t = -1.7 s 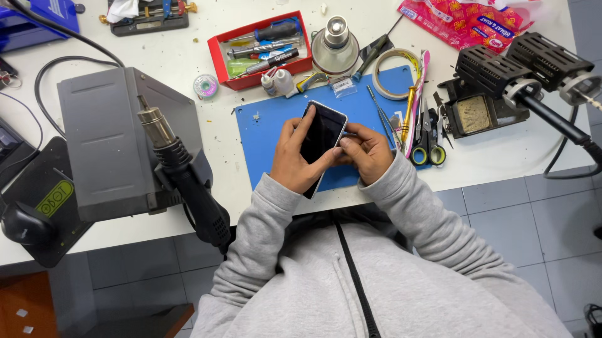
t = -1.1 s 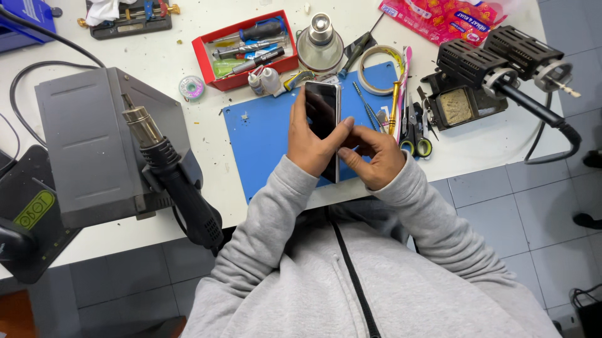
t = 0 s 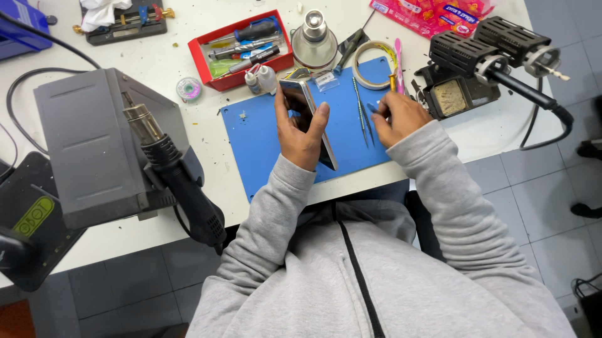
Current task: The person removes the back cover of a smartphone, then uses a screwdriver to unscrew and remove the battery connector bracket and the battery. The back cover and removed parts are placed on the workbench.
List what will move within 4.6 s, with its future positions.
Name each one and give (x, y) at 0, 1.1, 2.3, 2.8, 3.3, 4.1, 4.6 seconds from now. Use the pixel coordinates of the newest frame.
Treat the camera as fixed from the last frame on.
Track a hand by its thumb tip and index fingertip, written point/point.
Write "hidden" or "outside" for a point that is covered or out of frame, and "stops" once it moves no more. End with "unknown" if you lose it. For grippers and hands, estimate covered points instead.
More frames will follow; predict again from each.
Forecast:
white smartphone: (308, 122) (287, 119) (277, 140) (278, 150) (281, 155) (281, 157) (276, 155)
orange wood-grain phone back cover: hidden hidden (276, 133) (277, 146) (280, 152) (281, 155) (276, 154)
flat metal pry tool: (375, 111) (328, 145) (332, 150) (331, 151) (328, 151) (330, 146) (328, 143)
left hand: (326, 106)/(277, 79) (314, 116)/(255, 85) (280, 139)/(233, 114) (291, 159)/(233, 134) (300, 167)/(240, 146) (302, 170)/(242, 149) (294, 169)/(236, 147)
right hand: (375, 118)/(383, 114) (325, 146)/(318, 148) (331, 152)/(327, 153) (332, 152)/(329, 152) (327, 154)/(325, 152) (327, 150)/(326, 146) (327, 144)/(323, 143)

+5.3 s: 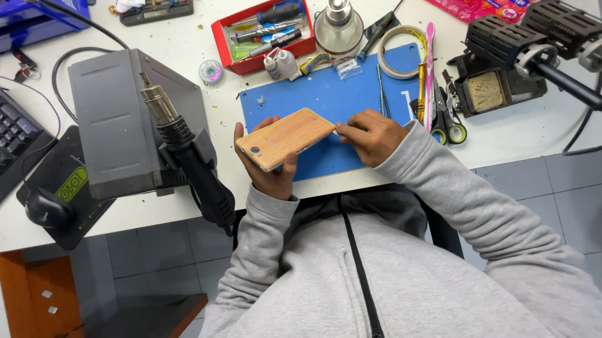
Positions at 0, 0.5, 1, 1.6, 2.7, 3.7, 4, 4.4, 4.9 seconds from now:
white smartphone: (285, 141) (282, 123) (280, 120) (278, 123) (277, 121) (302, 146) (301, 136) (302, 128) (312, 126)
orange wood-grain phone back cover: (285, 138) (282, 119) (281, 116) (279, 119) (277, 117) (302, 140) (304, 131) (306, 123) (311, 120)
flat metal pry tool: (340, 132) (335, 142) (330, 142) (326, 147) (325, 142) (335, 147) (337, 149) (338, 135) (344, 141)
left hand: (297, 151)/(236, 124) (243, 111)/(259, 97) (245, 108)/(278, 94) (247, 113)/(269, 98) (245, 113)/(273, 95) (320, 159)/(268, 113) (324, 153)/(269, 104) (323, 140)/(279, 93) (307, 119)/(289, 99)
right hand: (342, 134)/(337, 129) (335, 141)/(327, 140) (332, 145)/(322, 142) (327, 149)/(317, 145) (326, 143)/(318, 138) (329, 149)/(315, 132) (332, 150)/(319, 135) (328, 154)/(318, 124) (327, 138)/(322, 135)

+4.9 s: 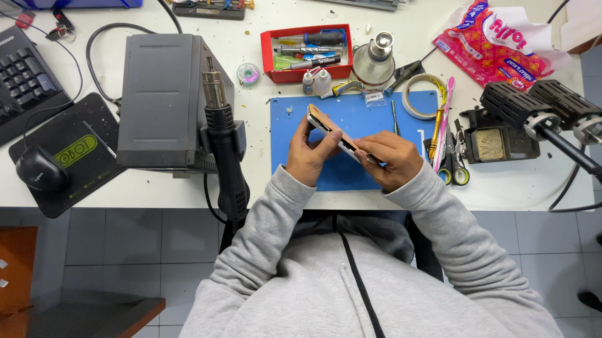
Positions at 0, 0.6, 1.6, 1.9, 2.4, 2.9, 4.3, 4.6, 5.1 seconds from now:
white smartphone: (342, 139) (330, 146) (326, 151) (326, 150) (329, 150) stops
orange wood-grain phone back cover: (342, 133) (332, 139) (327, 144) (326, 144) (329, 144) (330, 143) (363, 120) stops
flat metal pry tool: (371, 158) (356, 168) (345, 177) (342, 178) (344, 179) (346, 181) (403, 136) stops
left hand: (341, 131)/(322, 111) (313, 142)/(295, 116) (301, 143)/(297, 125) (304, 144)/(298, 126) (301, 145)/(298, 128) (302, 144)/(296, 128) (302, 149)/(296, 132) (292, 142)/(295, 133) (288, 141)/(293, 133)
right hand: (355, 152)/(351, 149) (346, 156)/(348, 156) (341, 164)/(340, 161) (339, 166)/(341, 165) (338, 167)/(341, 163) (342, 165)/(341, 162) (388, 121)/(385, 122) stops

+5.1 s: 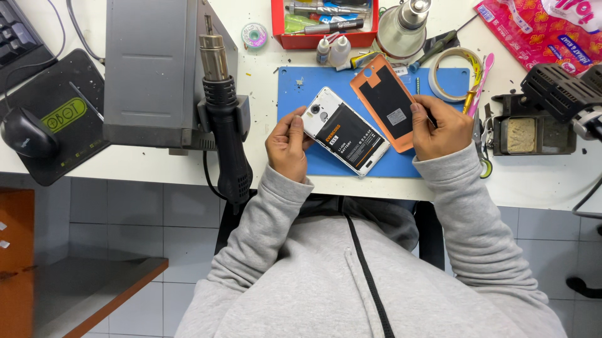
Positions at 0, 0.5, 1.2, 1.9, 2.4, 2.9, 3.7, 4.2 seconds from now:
white smartphone: (344, 132) (342, 131) (336, 129) (337, 133) (342, 140) (355, 146) (360, 154) (347, 119)
orange wood-grain phone back cover: (387, 103) (384, 103) (377, 109) (369, 110) (369, 108) (329, 69) (279, 94) (279, 94)
flat metal pry tool: (430, 118) (426, 116) hidden hidden hidden hidden (351, 96) hidden
left hand: (298, 119)/(304, 110) (293, 120)/(302, 109) (289, 121)/(293, 111) (288, 127)/(287, 114) (295, 129)/(294, 116) (310, 133)/(308, 115) (320, 146)/(324, 132) (304, 124)/(300, 105)
right hand: (415, 102)/(410, 101) (414, 106)/(410, 98) (398, 113)/(410, 96) (396, 121)/(397, 99) (400, 115)/(399, 110) (359, 79)/(355, 55) (330, 103)/(334, 84) (365, 149)/(377, 99)

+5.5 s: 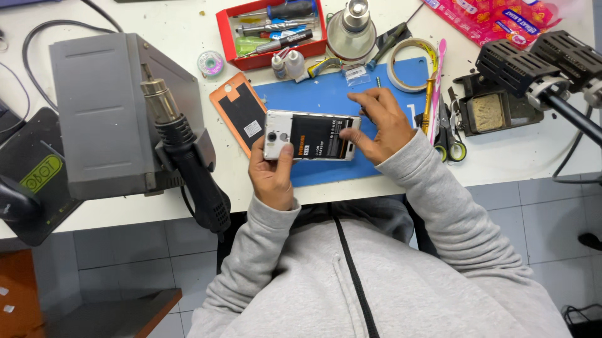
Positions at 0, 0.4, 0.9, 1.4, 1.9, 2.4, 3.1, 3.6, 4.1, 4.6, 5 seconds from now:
white smartphone: (311, 136) (318, 155) (330, 148) (341, 146) (345, 147) (353, 145) (341, 148) stops
flat metal pry tool: hidden (344, 108) (375, 94) stops
gold precision screwdriver: (428, 103) (428, 103) (428, 103) (432, 96) (429, 98) (450, 93) (414, 108) (413, 110) (405, 114) (405, 124) (387, 131)
left hand: (287, 148)/(274, 134) (296, 165)/(270, 138) (315, 162)/(283, 129) (329, 160)/(306, 138) (381, 162)/(372, 135) (384, 157)/(377, 132) (331, 166)/(334, 152) (328, 165)/(330, 151) (325, 164)/(323, 143) (314, 163)/(308, 134) (298, 165)/(296, 134)
right hand: (338, 131)/(350, 100) (343, 113)/(339, 100) (343, 172)/(338, 129) (418, 109)/(436, 100) (418, 115)/(434, 107) (440, 101)/(448, 101) (395, 121)/(423, 87) (392, 122)/(435, 89) (386, 125)/(423, 91) (385, 134)/(415, 102) (373, 137)/(395, 113)

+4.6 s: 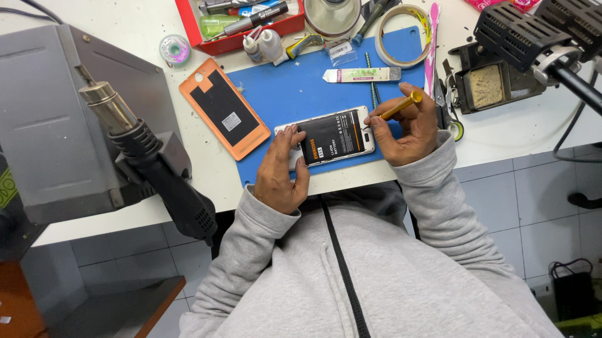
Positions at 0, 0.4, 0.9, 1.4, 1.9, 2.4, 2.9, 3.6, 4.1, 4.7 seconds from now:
gold precision screwdriver: (395, 109) (376, 118) (368, 123) (372, 129) (367, 127) (375, 127) (371, 123) (378, 125) (380, 124) (377, 116)
left hand: (300, 157)/(290, 127) (282, 160)/(276, 128) (275, 159)/(262, 126) (372, 140)/(375, 119) (370, 137)/(367, 115) (334, 168)/(307, 120) (332, 160)/(313, 123) (330, 160)/(314, 123) (330, 160)/(318, 127) (329, 159)/(314, 123)
right hand: (375, 120)/(406, 84) (361, 124)/(384, 97) (365, 128)/(367, 116) (373, 128)/(369, 119) (367, 128)/(370, 112) (371, 128)/(375, 109) (373, 120)/(375, 103) (382, 124)/(382, 107) (374, 127)/(380, 105) (371, 121)/(378, 97)

